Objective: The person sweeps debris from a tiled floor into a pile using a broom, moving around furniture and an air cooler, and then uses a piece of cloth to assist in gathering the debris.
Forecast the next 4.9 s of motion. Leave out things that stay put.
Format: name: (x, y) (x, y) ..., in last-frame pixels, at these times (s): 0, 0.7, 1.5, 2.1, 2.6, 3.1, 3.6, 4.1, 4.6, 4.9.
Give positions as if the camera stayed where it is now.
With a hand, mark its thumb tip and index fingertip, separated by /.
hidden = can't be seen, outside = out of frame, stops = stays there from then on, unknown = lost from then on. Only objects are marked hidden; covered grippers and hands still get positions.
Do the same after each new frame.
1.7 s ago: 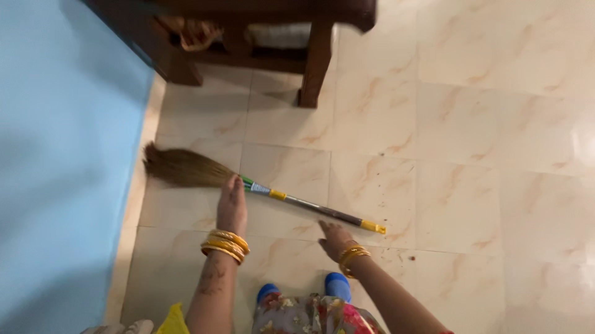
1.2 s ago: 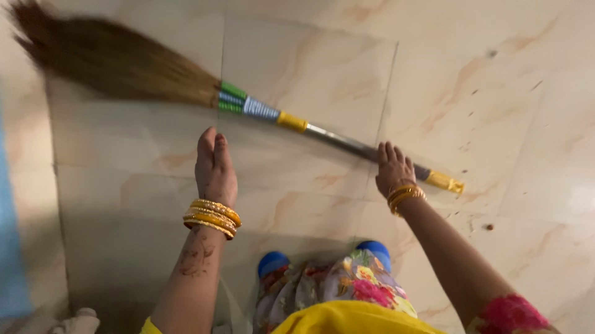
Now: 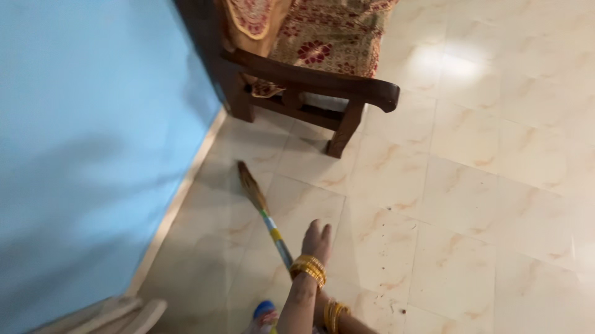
grass broom with yellow-tipped metal handle: (275, 235) (206, 318) (204, 281) (210, 164) (187, 128) (234, 166) (187, 185) (261, 207) (275, 221) (363, 224)
left hand: (327, 226)/(316, 220) (275, 254)/(262, 248) (273, 245)/(265, 241) (230, 234)/(224, 233) (203, 231)/(203, 230) (222, 215)/(221, 215) (217, 219)/(219, 221) (250, 220)/(249, 221) (276, 236)/(270, 235) (305, 233)/(298, 230)
right hand: (288, 289)/(288, 271) outside/(264, 332) (300, 329)/(285, 303) (248, 229)/(252, 210) (213, 159)/(215, 162) (250, 212)/(254, 212) (225, 232)/(226, 229) (243, 280)/(260, 258) (311, 272)/(312, 273) (366, 276)/(371, 269)

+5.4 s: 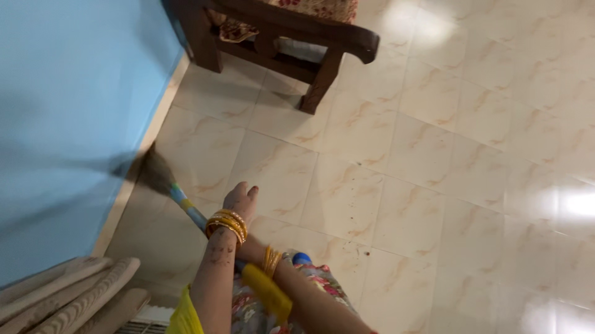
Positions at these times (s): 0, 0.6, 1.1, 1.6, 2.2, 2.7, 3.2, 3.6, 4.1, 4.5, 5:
grass broom with yellow-tipped metal handle: (186, 204) (344, 169) (197, 223) (364, 173) (217, 243) (363, 186) (247, 231) (344, 219) (335, 187) (280, 312) (395, 223)
left hand: (256, 187)/(246, 184) (280, 180)/(269, 178) (265, 178)/(253, 174) (259, 151)/(260, 148) (303, 189)/(287, 186) (314, 190)/(298, 189) (332, 197)/(315, 195) (357, 214)/(338, 212) (346, 228)/(328, 222) (316, 260)/(304, 247) (330, 282)/(317, 269)
right hand: (223, 250)/(222, 246) (346, 228)/(348, 220) (248, 257)/(247, 250) (369, 230)/(369, 220) (274, 290)/(264, 276) (381, 226)/(379, 228) (306, 287)/(295, 271) (402, 259)/(396, 259) (346, 270)/(343, 245) outside (367, 296)/(373, 279)

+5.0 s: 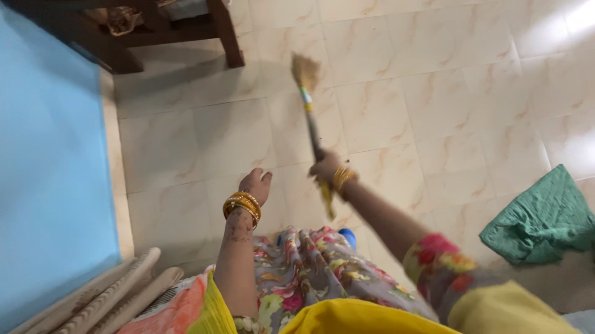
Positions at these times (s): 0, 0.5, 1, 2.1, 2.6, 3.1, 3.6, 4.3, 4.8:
grass broom with yellow-tipped metal handle: (308, 106) (330, 200) (376, 110) (368, 170) (353, 287) (423, 177) (411, 295) (427, 226) (427, 285)
left hand: (271, 173)/(262, 171) (347, 179)/(336, 174) (356, 169)/(342, 166) (370, 219)/(352, 211) (364, 262)/(350, 253) (407, 246)/(387, 238) (428, 237)/(406, 229) (415, 252)/(395, 245) (430, 265)/(414, 259)
right hand: (312, 173)/(316, 160) (357, 207)/(358, 212) (392, 184)/(387, 164) (407, 245)/(397, 216) (399, 302)/(390, 298) (439, 252)/(432, 225) (452, 303)/(447, 304) (487, 292)/(464, 261) (489, 298)/(476, 294)

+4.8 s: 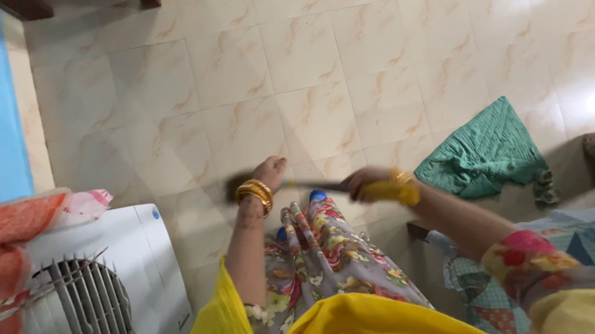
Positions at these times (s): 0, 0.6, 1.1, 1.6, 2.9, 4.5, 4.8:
grass broom with yellow-tipped metal handle: (290, 183) (270, 158) (320, 54) (175, 102) outside outside outside
left hand: (285, 158)/(279, 158) (302, 145)/(293, 144) (275, 116)/(266, 116) (245, 62)/(238, 64) outside/(112, 7) outside outside
right hand: (349, 191)/(342, 191) (346, 189)/(332, 180) (346, 104)/(345, 99) (232, 130)/(229, 129) (134, 13)/(134, 14) outside outside

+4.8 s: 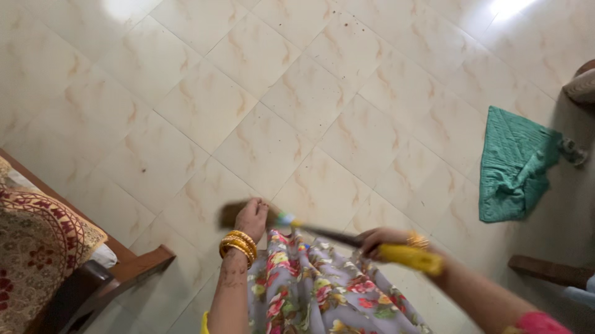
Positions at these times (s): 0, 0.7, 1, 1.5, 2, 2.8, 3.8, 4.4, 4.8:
grass broom with yellow-tipped metal handle: (297, 225) (282, 244) (337, 191) (310, 176) (298, 228) (333, 238) (335, 210) (337, 182) (331, 190)
left hand: (268, 204)/(262, 200) (239, 201)/(239, 200) (270, 205)/(267, 201) (294, 214)/(289, 208) (287, 221)/(283, 217) (292, 196)/(280, 185) (318, 193)/(311, 186) (346, 182)/(338, 170) (333, 197)/(332, 189)
right hand: (366, 250)/(361, 246) (353, 323)/(347, 293) (373, 237)/(378, 243) (328, 258)/(330, 250) (305, 270)/(307, 277) (320, 260)/(326, 263) (324, 251)/(327, 254) (347, 243)/(350, 238) (324, 206)/(322, 212)

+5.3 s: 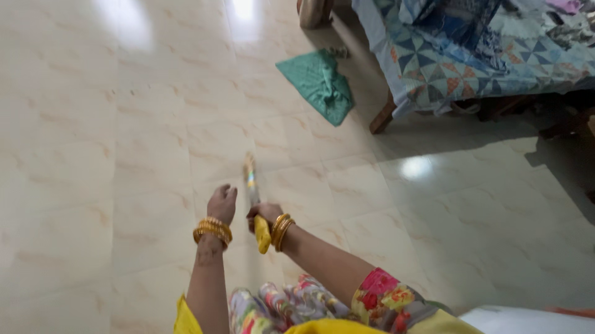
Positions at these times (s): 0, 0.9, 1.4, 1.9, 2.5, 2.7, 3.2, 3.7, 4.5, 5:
grass broom with yellow-tipped metal handle: (252, 185) (271, 189) (360, 172) (347, 244) (378, 176) (421, 222) (286, 178) (389, 190) (319, 142) (387, 171)
left hand: (235, 188)/(229, 185) (275, 213)/(269, 212) (318, 198)/(309, 198) (324, 206)/(316, 206) (331, 207)/(323, 208) (340, 207)/(332, 208) (317, 203)/(311, 206) (328, 200)/(318, 201) (320, 176)/(309, 178) (316, 144)/(307, 149)
right hand: (251, 211)/(253, 213) (282, 231)/(281, 229) (376, 238)/(378, 222) (340, 273)/(340, 276) (384, 242)/(388, 229) (405, 246)/(410, 249) (319, 224)/(312, 216) (386, 234)/(388, 231) (354, 197)/(349, 184) (379, 192)/(379, 195)

